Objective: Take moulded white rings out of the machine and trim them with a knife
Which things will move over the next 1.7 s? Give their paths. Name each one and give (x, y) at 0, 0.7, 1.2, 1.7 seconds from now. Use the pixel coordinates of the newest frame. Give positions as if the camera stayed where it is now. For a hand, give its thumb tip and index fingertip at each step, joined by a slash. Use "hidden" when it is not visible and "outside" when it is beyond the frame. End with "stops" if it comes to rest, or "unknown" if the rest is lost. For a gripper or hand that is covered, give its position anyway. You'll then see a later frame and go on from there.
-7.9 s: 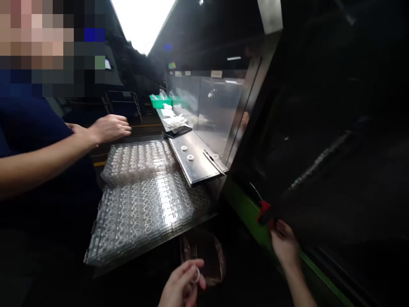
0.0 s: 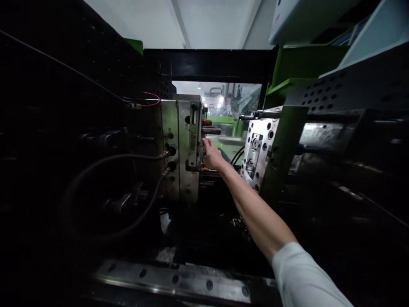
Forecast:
right hand: (204, 158)/(203, 139) (204, 160)/(204, 139) outside outside

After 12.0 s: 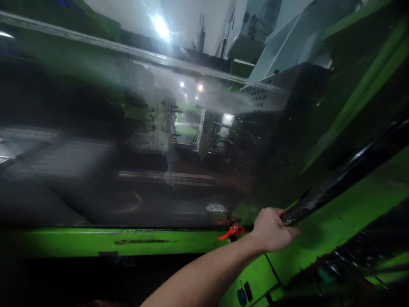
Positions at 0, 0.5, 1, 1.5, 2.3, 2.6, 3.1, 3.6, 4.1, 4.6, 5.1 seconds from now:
sliding machine door with window and black handle: (173, 145) outside stops

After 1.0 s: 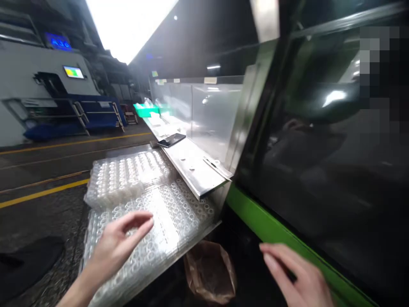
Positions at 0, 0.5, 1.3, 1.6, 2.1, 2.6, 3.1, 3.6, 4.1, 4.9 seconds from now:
thick white moulded ring: (183, 159) (184, 159) (177, 163) (175, 162) (171, 186) (168, 199) (156, 202) (154, 206) (165, 217) (191, 237)
cream and black utility knife: (215, 168) (215, 168) (214, 169) (211, 164) (184, 197) (170, 209) (179, 184) (176, 187) (190, 203) (274, 266)
left hand: (154, 226)/(154, 219) (184, 161)/(187, 155) (178, 166)/(179, 157) (176, 167)/(177, 155) (168, 192)/(174, 175) (168, 206)/(167, 190) (154, 206)/(161, 194) (154, 211)/(160, 196) (163, 225)/(169, 207) (189, 247)/(194, 226)
right hand: (258, 232)/(249, 226) (218, 171)/(221, 174) (217, 174)/(222, 178) (214, 170)/(218, 174) (180, 192)/(179, 204) (172, 194)/(168, 210) (178, 198)/(178, 188) (162, 200)/(160, 194) (174, 212)/(174, 204) (279, 265)/(269, 262)

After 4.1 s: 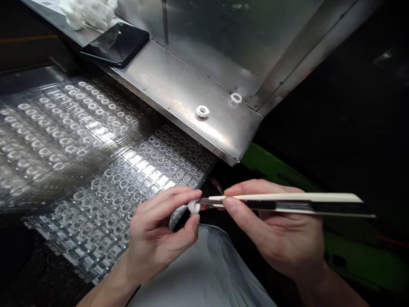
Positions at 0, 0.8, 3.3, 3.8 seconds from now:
thick white moulded ring: (194, 206) (269, 230) (105, 173) (112, 113)
cream and black utility knife: (291, 204) (399, 238) hidden hidden
left hand: (195, 216)/(202, 196) (265, 240)/(280, 223) (113, 174)/(106, 169) (117, 114)/(113, 110)
right hand: (225, 206)/(224, 197) (372, 223)/(358, 222) unknown

